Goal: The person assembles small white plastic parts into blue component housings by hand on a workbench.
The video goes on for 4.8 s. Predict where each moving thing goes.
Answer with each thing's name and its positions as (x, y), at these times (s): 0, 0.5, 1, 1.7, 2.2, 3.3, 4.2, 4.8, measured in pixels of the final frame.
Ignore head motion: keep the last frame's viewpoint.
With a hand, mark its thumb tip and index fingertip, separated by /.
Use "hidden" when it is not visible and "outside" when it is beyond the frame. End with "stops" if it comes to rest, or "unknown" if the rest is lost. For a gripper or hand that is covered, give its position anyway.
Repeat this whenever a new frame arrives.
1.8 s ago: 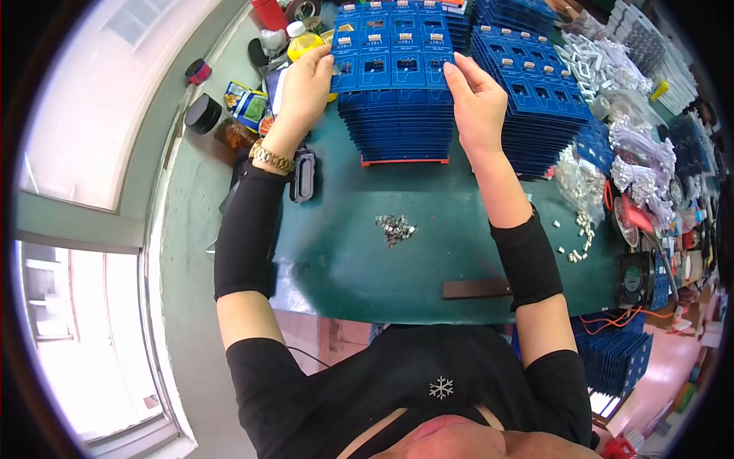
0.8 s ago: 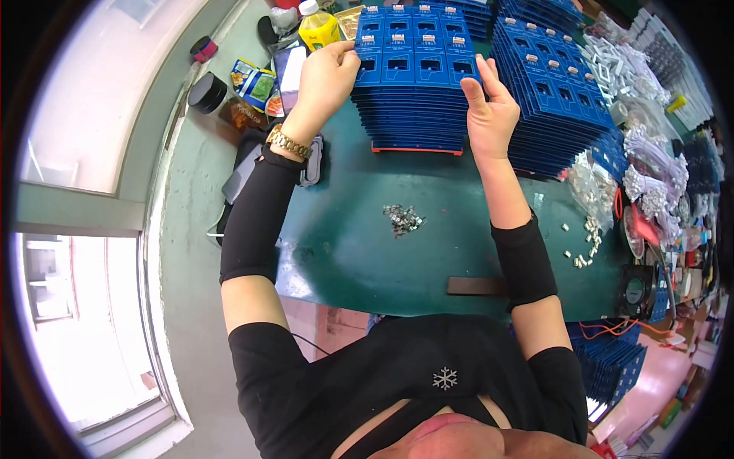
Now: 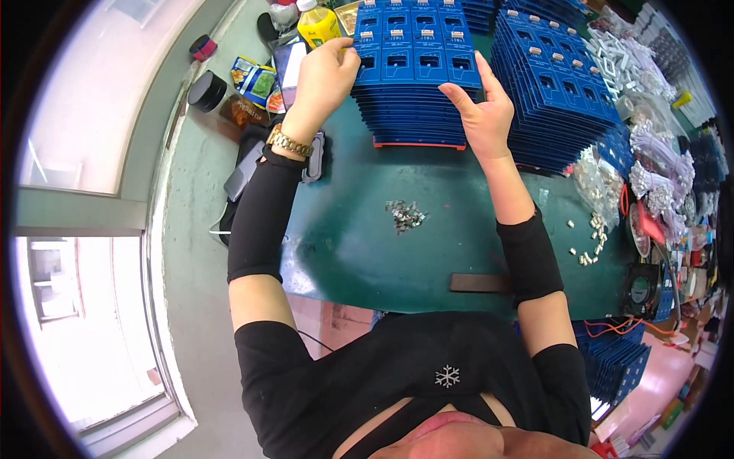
blue circuit board panel: (616, 146) (616, 146) (616, 146) (611, 131) (656, 138) (506, 258) stops
small white plastic connector: hidden hidden hidden hidden hidden (574, 225) (467, 197) hidden
left hand: (353, 49)/(350, 42) (352, 47)/(350, 42) (335, 51)/(327, 40) (416, 222)/(418, 192) (415, 209)/(416, 191) (418, 203)/(424, 200) (428, 198)/(435, 190) (420, 195)/(417, 194)
right hand: (440, 88)/(472, 58) (439, 83)/(473, 56) (450, 82)/(478, 55) (594, 146)/(618, 133) (666, 160)/(666, 160) (566, 224)/(572, 217) (468, 194)/(465, 189) (462, 205)/(458, 199)

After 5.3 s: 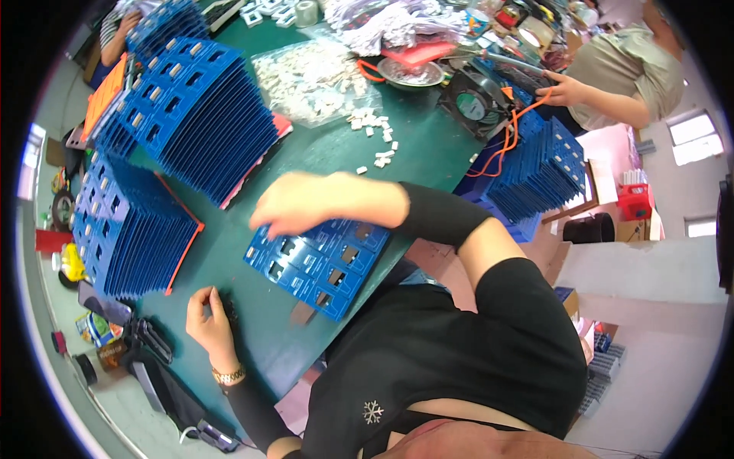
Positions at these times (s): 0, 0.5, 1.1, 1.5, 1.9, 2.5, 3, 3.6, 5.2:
small white plastic connector: hidden hidden (349, 121) (296, 163) (256, 232) (256, 235) (254, 236) (256, 235) (267, 232)
left hand: (212, 292)/(209, 293) (231, 270)/(227, 270) (250, 265)/(250, 262) (249, 266)/(248, 265) (253, 267)/(251, 263) (217, 293)/(209, 288) (234, 301)/(227, 299) (215, 290)/(211, 293) (255, 238)/(252, 231)
right hand: (274, 239)/(259, 229) (355, 128)/(353, 121) (359, 123)/(355, 119) (308, 153)/(302, 153) (264, 227)/(259, 226) (263, 229)/(257, 230) (264, 228)/(259, 229) (265, 225)/(259, 225) (349, 172)/(348, 170)

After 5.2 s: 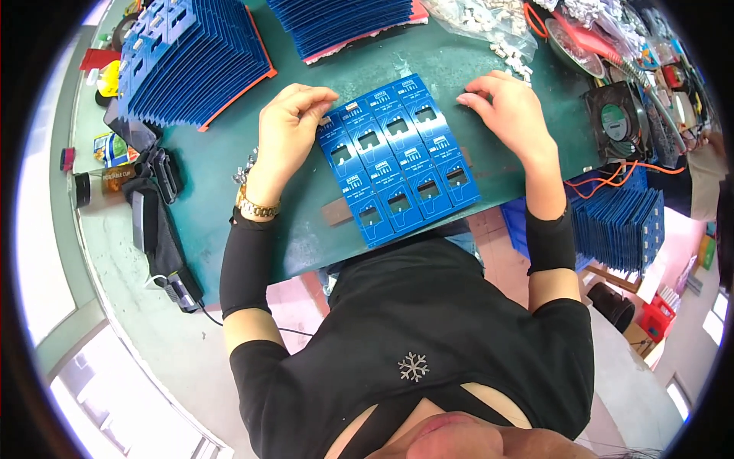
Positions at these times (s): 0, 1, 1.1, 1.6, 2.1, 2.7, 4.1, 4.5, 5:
small white plastic connector: (460, 100) (455, 103) (454, 100) (410, 92) (374, 93) (373, 94) (407, 73) (381, 92) (381, 92)
left hand: (332, 106)/(332, 97) (342, 117)/(338, 115) (341, 117)/(338, 114) (337, 123)/(336, 115) (239, 140)/(239, 131) (246, 144)/(243, 137) (347, 93)/(346, 87) (370, 103)/(365, 102) (365, 103)/(362, 100)
right hand: (470, 97)/(469, 95) (463, 106)/(464, 100) (465, 104)/(463, 95) (428, 99)/(416, 92) (381, 91)/(373, 90) (386, 92)/(379, 91) (418, 68)/(413, 63) (418, 72)/(414, 67) (410, 76)/(405, 72)

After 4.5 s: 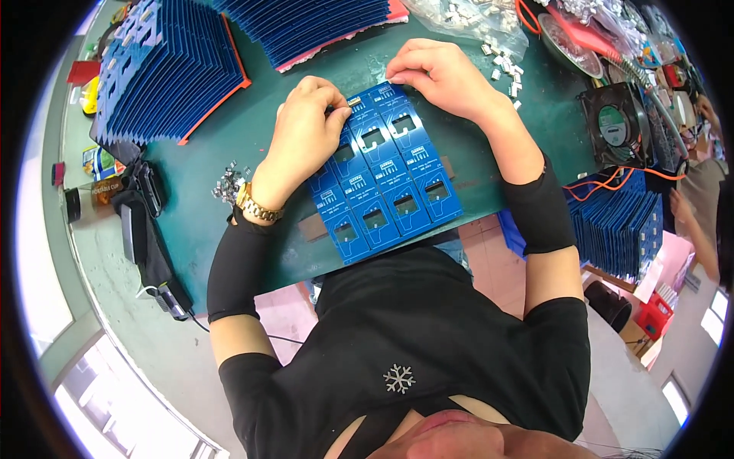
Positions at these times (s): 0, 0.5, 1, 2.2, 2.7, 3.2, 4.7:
small white plastic connector: hidden hidden hidden hidden (481, 71) (447, 83) (452, 102)
left hand: (346, 111)/(340, 110) (340, 112)/(337, 109) (340, 124)/(334, 104) (243, 171)/(239, 169) (290, 114)/(292, 109) (355, 82)/(359, 77) (366, 99)/(359, 97)
right hand: (396, 75)/(391, 71) (386, 80)/(382, 76) (379, 83)/(372, 80) (495, 71)/(490, 59) (475, 77)/(479, 66) (449, 83)/(446, 75) (452, 100)/(453, 92)

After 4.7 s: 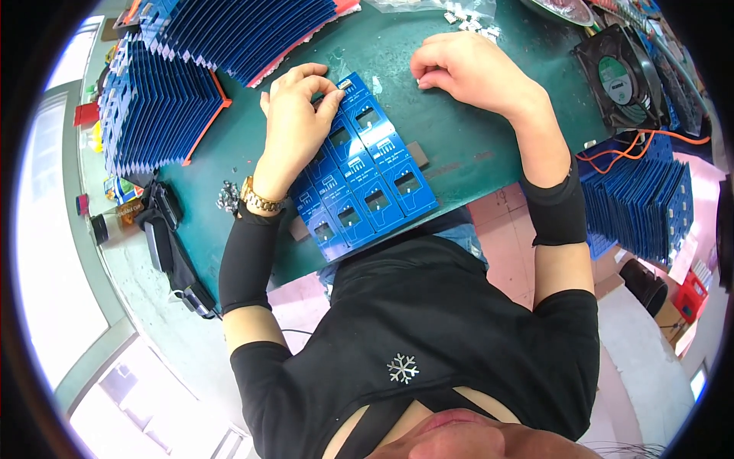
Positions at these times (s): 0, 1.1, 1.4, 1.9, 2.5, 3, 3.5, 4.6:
small white plastic connector: (417, 83) (290, 200) (291, 199) (291, 204) (291, 192) stops
small white plastic connector: hidden hidden hidden hidden hidden (491, 48) (468, 43) (452, 52)
left hand: (339, 96)/(332, 95) (252, 181)/(243, 180) (251, 185)/(242, 184) (237, 170)/(233, 170) (229, 162)/(225, 165) (254, 181)/(249, 177) (280, 194)/(276, 191) (296, 192)/(294, 188)
right hand: (425, 80)/(425, 72) (315, 185)/(309, 184) (316, 179)/(311, 179) (321, 184)/(313, 184) (413, 52)/(420, 44) (493, 47)/(500, 45) (469, 48)/(466, 33) (460, 51)/(453, 44)

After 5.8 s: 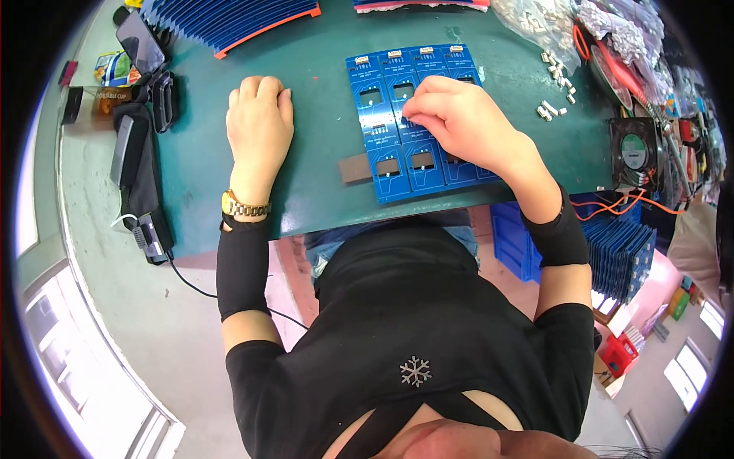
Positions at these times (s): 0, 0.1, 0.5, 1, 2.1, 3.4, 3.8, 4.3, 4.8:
small white plastic connector: hidden hidden hidden (528, 72) (511, 72) (432, 109) stops
left hand: (286, 92)/(280, 91) (288, 91)/(280, 88) (278, 85)/(273, 81) (271, 88)/(267, 95) (289, 100)/(289, 92) (358, 102)/(357, 97) (358, 97)/(358, 92) (381, 112)/(380, 107) (382, 119)/(380, 115)
right hand: (416, 116)/(409, 113) (417, 117)/(408, 115) (408, 117)/(401, 109) (530, 76)/(534, 69) (506, 77)/(514, 70) (441, 109)/(434, 103) (440, 107)/(434, 102) (438, 112)/(433, 108) (498, 70)/(495, 64)

